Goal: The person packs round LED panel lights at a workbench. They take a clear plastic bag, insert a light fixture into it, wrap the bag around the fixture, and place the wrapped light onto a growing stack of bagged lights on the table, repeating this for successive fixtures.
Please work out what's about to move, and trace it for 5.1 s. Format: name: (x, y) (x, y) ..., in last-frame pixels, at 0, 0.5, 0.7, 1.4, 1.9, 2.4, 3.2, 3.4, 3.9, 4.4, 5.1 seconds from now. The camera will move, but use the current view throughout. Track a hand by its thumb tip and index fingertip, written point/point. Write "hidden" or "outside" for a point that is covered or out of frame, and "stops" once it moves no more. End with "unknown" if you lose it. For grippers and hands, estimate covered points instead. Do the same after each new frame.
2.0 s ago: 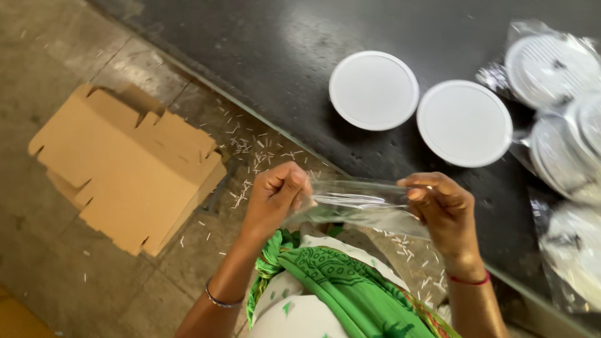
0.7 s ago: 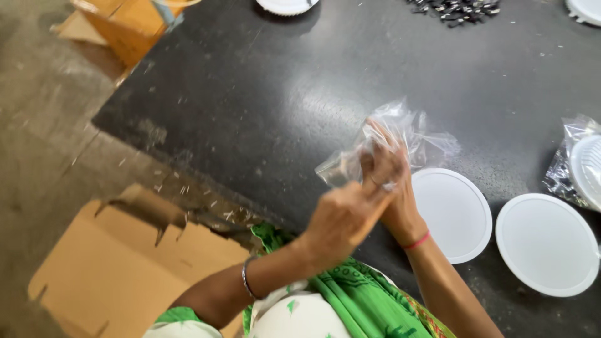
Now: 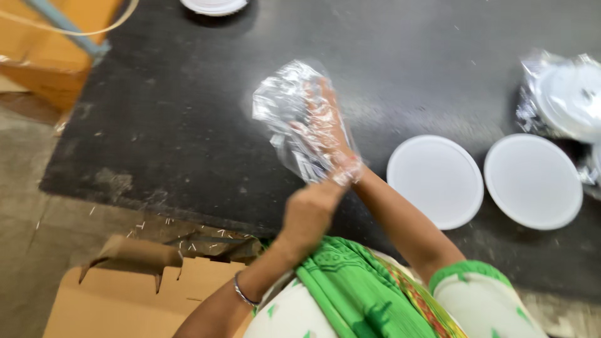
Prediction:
clear plastic bag: (302, 122) (282, 128) (288, 128) (273, 144) (324, 170) (376, 170) (425, 178) (398, 185) (417, 212) (395, 217) (412, 222)
round white LED panel light: (435, 181) (434, 179) (440, 174) (352, 161) (365, 184) (377, 166) (412, 182) (398, 209) (405, 228) (399, 226) (412, 227)
left hand: (330, 192)/(346, 171) (295, 171)/(307, 151) (299, 163)/(312, 142) (326, 186)/(333, 149) (386, 197)/(396, 160) (357, 247)/(396, 216) (379, 192)/(384, 169) (370, 198)/(366, 176) (380, 218)/(377, 189) (375, 197)/(368, 186) (417, 199)/(402, 168)
right hand: (290, 126)/(303, 85) (380, 207)/(388, 175) (412, 201)/(414, 175) (392, 167)/(382, 161) (405, 204)/(399, 192) (398, 201)/(398, 188) (546, 181)/outside (501, 182)/(532, 156) (501, 197)/(497, 175) (423, 206)/(399, 189) (400, 189)/(397, 189)

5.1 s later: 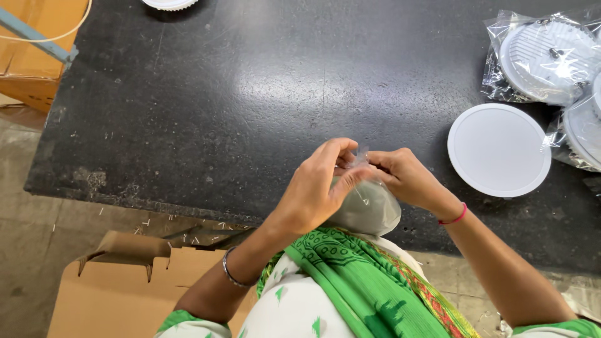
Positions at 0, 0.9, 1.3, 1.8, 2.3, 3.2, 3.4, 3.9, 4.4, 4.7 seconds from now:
clear plastic bag: (364, 199) (343, 202) (349, 208) outside outside outside stops
round white LED panel light: (362, 204) (343, 205) (348, 209) outside outside outside stops
left hand: (366, 175)/(352, 146) (324, 171)/(342, 169) (340, 183)/(349, 151) (318, 171)/(315, 144) (392, 196)/(397, 173) (567, 253)/(579, 242) outside outside outside outside
right hand: (365, 168)/(364, 169) (352, 176)/(347, 171) (353, 185)/(351, 167) outside outside outside outside outside outside outside

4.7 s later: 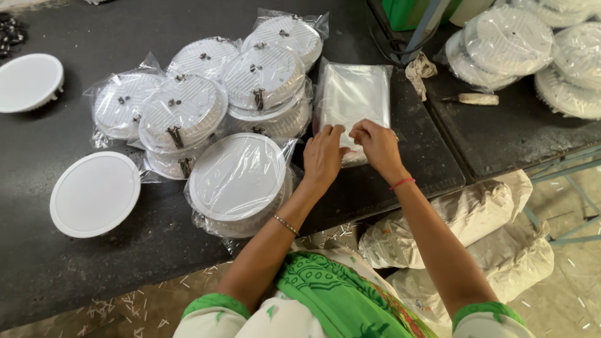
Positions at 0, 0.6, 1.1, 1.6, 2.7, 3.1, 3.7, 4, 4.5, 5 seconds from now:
clear plastic bag: hidden hidden hidden hidden (357, 115) (358, 118) (366, 131) (394, 162) (456, 218) (164, 314)
left hand: (346, 150)/(341, 136) (339, 136)/(339, 136) (340, 134)/(340, 135) (340, 130)/(340, 132) (334, 128)/(334, 129) (345, 139)/(346, 137) (347, 134)/(348, 128) (342, 135)/(348, 130) (328, 154)/(330, 126) (97, 291)/(82, 289)
right hand: (354, 132)/(354, 133) (367, 145)/(366, 140) (361, 148)/(361, 137) (366, 143)/(365, 133) (363, 149)/(369, 137) (361, 142)/(363, 127) (395, 170)/(392, 171) (477, 193)/(473, 193) (494, 211)/(506, 214) (184, 268)/(177, 254)

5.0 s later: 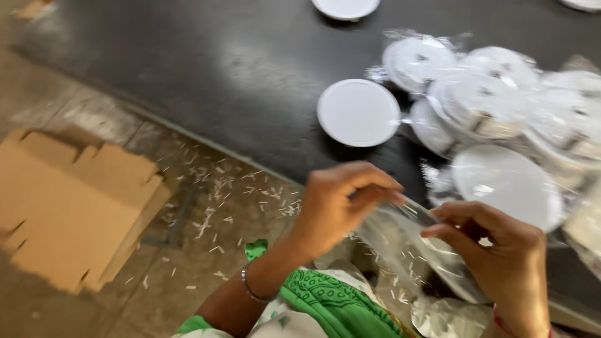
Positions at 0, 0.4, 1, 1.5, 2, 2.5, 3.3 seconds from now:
round white LED panel light: (359, 113) (359, 113) (359, 113) (359, 113) (359, 113) (359, 113) (364, 101)
clear plastic bag: (418, 249) (275, 173) (254, 135) outside (229, 60) (241, 68) (223, 61)
left hand: (396, 195)/(393, 186) (210, 137)/(206, 133) (174, 55)/(184, 85) outside (222, 107)/(239, 78) (228, 121)/(247, 98) (242, 102)/(257, 82)
right hand: (436, 225)/(442, 212) (345, 149)/(342, 144) (280, 63)/(277, 65) outside (280, 107)/(277, 88) (233, 71)/(253, 43) (368, 143)/(372, 127)

